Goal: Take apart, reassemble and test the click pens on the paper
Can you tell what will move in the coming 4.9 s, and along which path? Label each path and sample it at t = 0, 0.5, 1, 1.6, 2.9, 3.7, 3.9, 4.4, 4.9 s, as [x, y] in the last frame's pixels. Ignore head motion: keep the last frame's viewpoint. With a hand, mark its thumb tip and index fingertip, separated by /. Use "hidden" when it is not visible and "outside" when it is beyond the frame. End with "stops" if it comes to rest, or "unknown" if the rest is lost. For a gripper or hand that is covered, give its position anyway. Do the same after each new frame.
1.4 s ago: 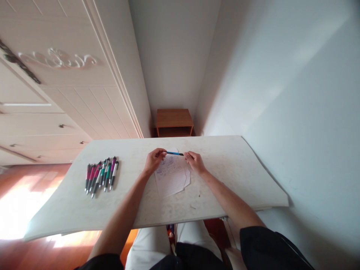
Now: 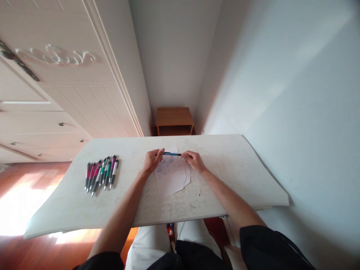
black pen grip section: [179, 155] [181, 153] [181, 153] [185, 153] [194, 154] [192, 154] [189, 155] [192, 153] [193, 154]
thin ink refill: hidden hidden hidden [178, 153] [185, 155] [183, 155] [179, 156] stops
left hand: [163, 149]/[161, 160] [168, 154]/[165, 147] [164, 150]/[163, 158] [163, 152]/[163, 152] [160, 154]/[162, 152] [168, 157]/[169, 153] [172, 158]/[174, 154] [170, 156]/[172, 155] [169, 157]/[173, 154]
right hand: [183, 155]/[182, 158] [184, 153]/[184, 158] [184, 154]/[183, 157] [188, 154]/[187, 156] [194, 155]/[194, 154] [193, 154]/[192, 154] [190, 155]/[189, 154] [193, 153]/[191, 152] [195, 154]/[193, 152]

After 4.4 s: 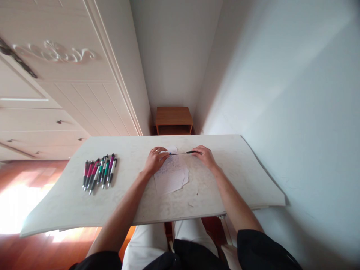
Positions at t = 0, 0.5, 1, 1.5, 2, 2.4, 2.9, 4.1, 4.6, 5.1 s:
black pen grip section: [191, 152] [192, 153] [192, 153] [191, 152] [191, 152] [192, 152] [192, 153] [178, 155] stops
right hand: [192, 153]/[190, 151] [194, 153]/[192, 152] [196, 148]/[194, 148] [183, 157]/[182, 156] [184, 155]/[183, 157] [189, 154]/[189, 155] [192, 157]/[191, 158] [184, 156]/[181, 156] [188, 151]/[184, 152] [185, 153]/[183, 157]

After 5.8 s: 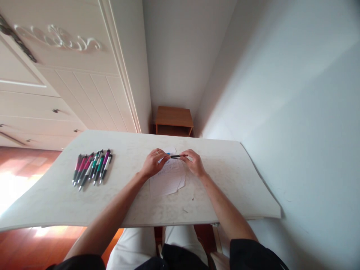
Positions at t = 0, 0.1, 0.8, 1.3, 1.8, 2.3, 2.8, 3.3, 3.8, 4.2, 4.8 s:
silver pen tip cone: [182, 156] [182, 156] [182, 156] [188, 154] [190, 155] [192, 156] stops
left hand: [169, 158]/[169, 159] [169, 157]/[169, 159] [169, 158]/[170, 158] [169, 157]/[169, 159] [169, 159]/[171, 159] [169, 161]/[170, 160] [149, 147]/[153, 145] [149, 150]/[153, 148] [150, 151]/[154, 149] [150, 151]/[154, 149] [161, 157]/[162, 154]
right hand: [181, 157]/[179, 157] [180, 158]/[180, 156] [180, 157]/[180, 157] [186, 154]/[186, 154] [191, 154]/[190, 154] [193, 151]/[190, 153] [202, 146]/[198, 150] [201, 148]/[198, 152] stops

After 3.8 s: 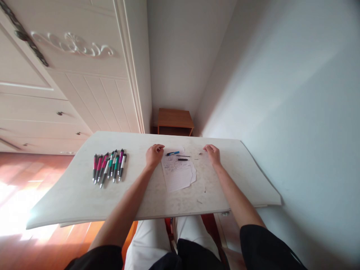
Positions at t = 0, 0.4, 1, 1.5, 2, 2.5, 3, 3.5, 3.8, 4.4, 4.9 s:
blue pen barrel: [173, 153] [173, 153] [173, 153] [170, 146] [161, 140] [167, 145] [171, 150] [172, 150] [174, 151] [179, 159] [180, 160]
left hand: [161, 149]/[165, 147] [161, 150]/[165, 147] [172, 154]/[172, 152] [170, 148]/[171, 147] [166, 144]/[168, 144] [170, 149]/[170, 147] [173, 152]/[174, 149] [174, 152]/[174, 149] [175, 153]/[174, 150] [180, 159]/[178, 155] [180, 160]/[179, 157]
right hand: [207, 146]/[204, 149] [206, 146]/[204, 149] [206, 145]/[204, 149] [208, 148]/[205, 151] [200, 153]/[197, 155] [189, 164]/[188, 163] [189, 163]/[187, 161] [188, 164]/[187, 164] [189, 163]/[188, 164] [193, 158]/[191, 158] [193, 159]/[190, 159]

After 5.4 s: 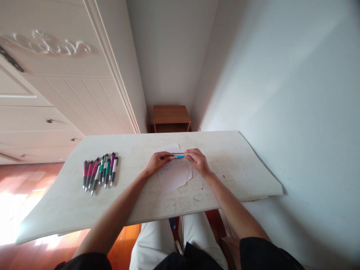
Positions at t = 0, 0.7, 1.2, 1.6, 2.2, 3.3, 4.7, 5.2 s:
blue pen barrel: [177, 157] [175, 153] [165, 150] [165, 151] [164, 152] [171, 156] [172, 153] [171, 153]
left hand: [174, 158]/[174, 156] [171, 155]/[172, 155] [162, 150]/[163, 150] [162, 151]/[163, 151] [160, 150]/[162, 151] [167, 155]/[168, 155] stops
right hand: [187, 156]/[184, 156] [195, 152]/[193, 152] [191, 155]/[191, 154] [185, 154]/[184, 153] [188, 152]/[186, 153] [188, 153]/[185, 155] [197, 149]/[192, 147] [194, 154]/[193, 155]

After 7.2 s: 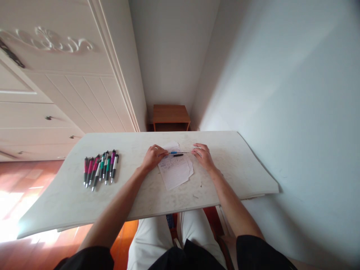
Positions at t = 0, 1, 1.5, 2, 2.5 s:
right hand: [193, 152]/[191, 152] [188, 154]/[186, 155] [198, 149]/[195, 146] [190, 153]/[188, 151] [182, 156]/[180, 154]

